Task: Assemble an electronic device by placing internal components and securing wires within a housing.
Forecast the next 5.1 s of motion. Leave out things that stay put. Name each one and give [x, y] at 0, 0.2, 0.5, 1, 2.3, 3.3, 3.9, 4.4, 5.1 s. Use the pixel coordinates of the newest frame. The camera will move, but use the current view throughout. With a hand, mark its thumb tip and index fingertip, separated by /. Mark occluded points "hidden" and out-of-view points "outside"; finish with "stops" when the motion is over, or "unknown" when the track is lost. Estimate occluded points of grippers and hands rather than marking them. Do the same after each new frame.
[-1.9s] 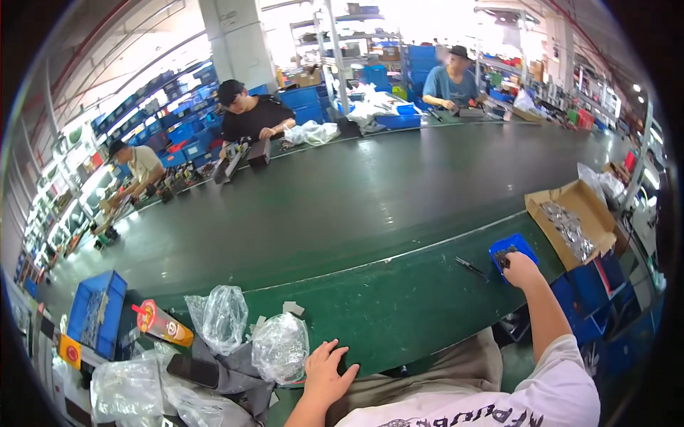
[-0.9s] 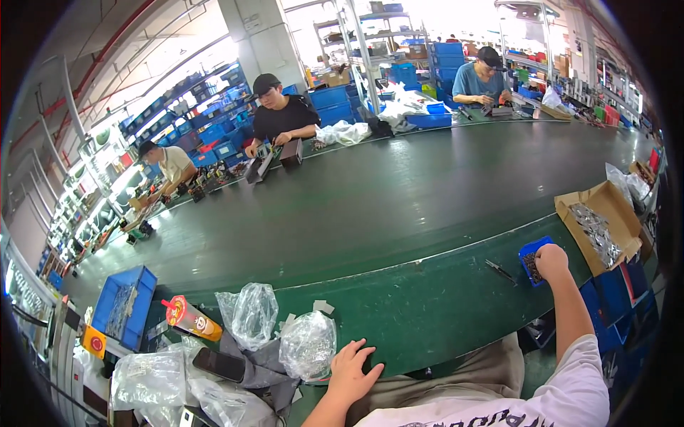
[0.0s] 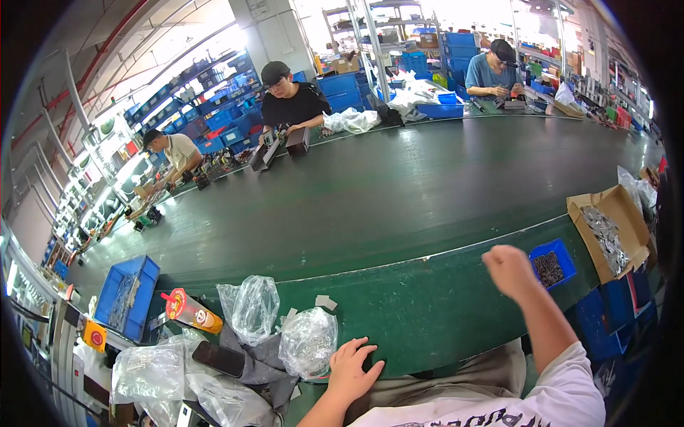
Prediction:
open inverter housing with circuit board and end panels: [267, 149] [267, 149] [267, 149] [267, 149] [267, 149] [267, 149] [267, 149] [321, 242] [338, 247]
left hand: [381, 364]/[375, 347] [380, 362]/[374, 347] [379, 358]/[373, 345] [392, 321]/[394, 319] [383, 320]/[380, 321] [395, 321]/[391, 320] [304, 266]/[295, 252] [311, 248]/[303, 234] [330, 255]/[321, 246]
right hand: [488, 258]/[498, 266] [416, 295]/[424, 298] [391, 319]/[395, 322] [395, 315]/[398, 320] [389, 319]/[396, 325] [395, 317]/[401, 318] stops

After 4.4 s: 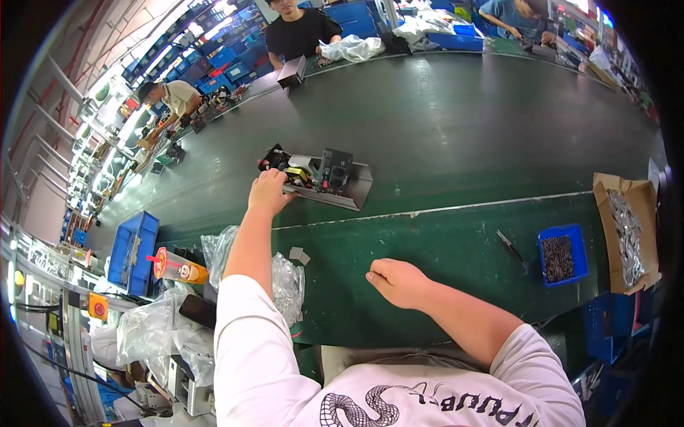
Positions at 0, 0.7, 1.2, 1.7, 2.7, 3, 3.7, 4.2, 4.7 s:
open inverter housing with circuit board and end panels: [316, 179] [333, 182] [357, 204] [396, 261] [393, 282] [397, 282] [391, 274] [408, 270] [411, 284]
left hand: [291, 194]/[283, 179] [310, 201]/[301, 192] [343, 230]/[329, 225] [371, 289]/[368, 283] [311, 277]/[326, 266] [351, 288]/[331, 265] [314, 272]/[313, 262] [335, 289]/[328, 274] [343, 288]/[342, 277]
right hand: [369, 277]/[376, 279] [368, 278]/[377, 282] [358, 299]/[367, 297] [369, 315]/[376, 312] [461, 268]/[461, 269] [459, 270]/[459, 270] [453, 274]/[457, 272] [374, 302]/[383, 301] [380, 318]/[390, 316]

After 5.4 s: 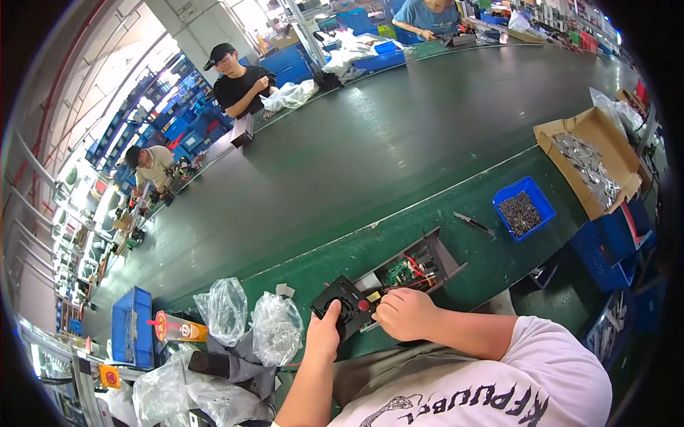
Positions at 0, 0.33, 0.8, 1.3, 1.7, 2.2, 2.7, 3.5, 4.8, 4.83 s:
open inverter housing with circuit board and end panels: [391, 284] [384, 286] [382, 292] [382, 293] [383, 294] [383, 295] [386, 300] [386, 303] [392, 300] [392, 300]
small silver screw: hidden hidden hidden hidden hidden hidden [312, 315] [317, 318] [317, 303] [318, 302]
left hand: [332, 298]/[335, 296] [322, 302]/[336, 302] [308, 306]/[321, 297] [288, 304]/[313, 294] [290, 308]/[307, 301] [303, 318]/[310, 307] [312, 323]/[316, 316] [317, 329]/[320, 313] [322, 322]/[316, 300] [323, 321]/[316, 299]

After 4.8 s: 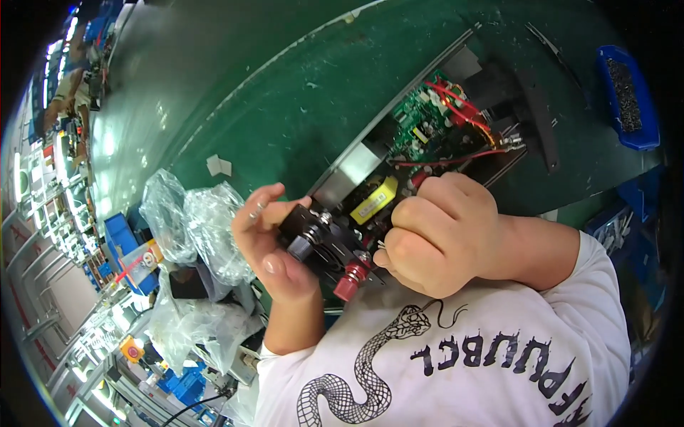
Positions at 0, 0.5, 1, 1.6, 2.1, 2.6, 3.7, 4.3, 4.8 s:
open inverter housing with circuit board and end panels: [400, 171] [414, 148] [420, 152] [423, 173] [417, 164] [416, 161] [411, 170] [409, 172] [404, 175]
small silver screw: [381, 244] [419, 256] [516, 198] [523, 205] [520, 207] [523, 197] [521, 190] stops
small silver screw: [256, 210] [276, 180] [286, 254] [280, 245] hidden hidden hidden hidden hidden
left hand: [271, 262]/[257, 194] [271, 206]/[274, 163] [306, 270]/[286, 244] [318, 265]/[281, 233] [309, 254]/[266, 220] [293, 243]/[274, 208] [269, 240]/[271, 223] [268, 242]/[265, 214] [275, 233]/[268, 208]
right hand: [385, 247]/[403, 244] [409, 260]/[419, 238] [517, 186]/[526, 186] [528, 216]/[533, 201] [517, 217]/[523, 205] [526, 211]/[532, 193] [523, 201]/[528, 188] [519, 199]/[525, 186] [513, 185]/[521, 184]

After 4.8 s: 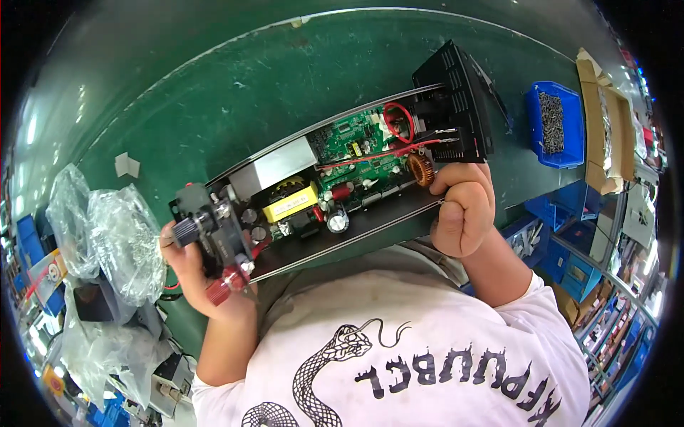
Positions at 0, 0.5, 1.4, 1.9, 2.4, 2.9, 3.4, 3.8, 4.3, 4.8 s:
black metal tweezers: [487, 83] hidden hidden [487, 91] [497, 48] [387, 206] [361, 197] [373, 203] [391, 220] [360, 192]
small silver screw: [441, 202] hidden hidden [487, 142] [487, 142] hidden hidden hidden hidden hidden
left hand: [182, 247]/[175, 218] [215, 218]/[194, 199] [132, 280]/[126, 272] [125, 284]/[122, 284] [127, 290]/[119, 288] [123, 305]/[114, 302] [128, 309]/[126, 308] [124, 312]/[125, 316] [283, 339]/[276, 339] [271, 341]/[257, 311]
right hand: [434, 198]/[441, 197] [448, 182]/[448, 181] [458, 157]/[454, 160] [479, 136]/[488, 133] [505, 61]/[512, 52] [441, 214]/[429, 200] [423, 221]/[405, 200] [434, 217]/[419, 202] [433, 204]/[448, 195] [408, 183]/[410, 169]

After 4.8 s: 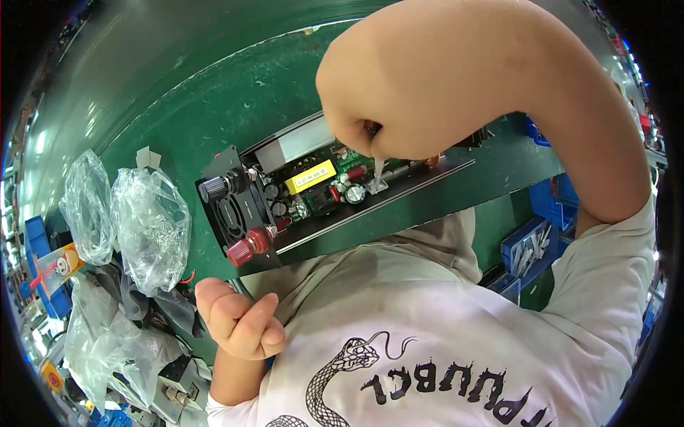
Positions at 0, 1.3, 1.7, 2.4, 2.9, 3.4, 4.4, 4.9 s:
black metal tweezers: [377, 155] [384, 182] [385, 179] [386, 178] hidden hidden [403, 171] [385, 166]
left hand: [288, 325]/[274, 296] [240, 305]/[234, 279] [245, 299]/[237, 274] [245, 298]/[238, 272] [245, 300]/[237, 274] [238, 304]/[230, 275] [243, 300]/[230, 280] [347, 242]/[338, 211]
right hand: [418, 143]/[419, 139] [452, 190]/[436, 171] [440, 196]/[445, 185] [439, 204]/[447, 192] [436, 202]/[445, 189] [433, 203]/[440, 195] [461, 178]/[468, 161] [403, 180]/[407, 151]

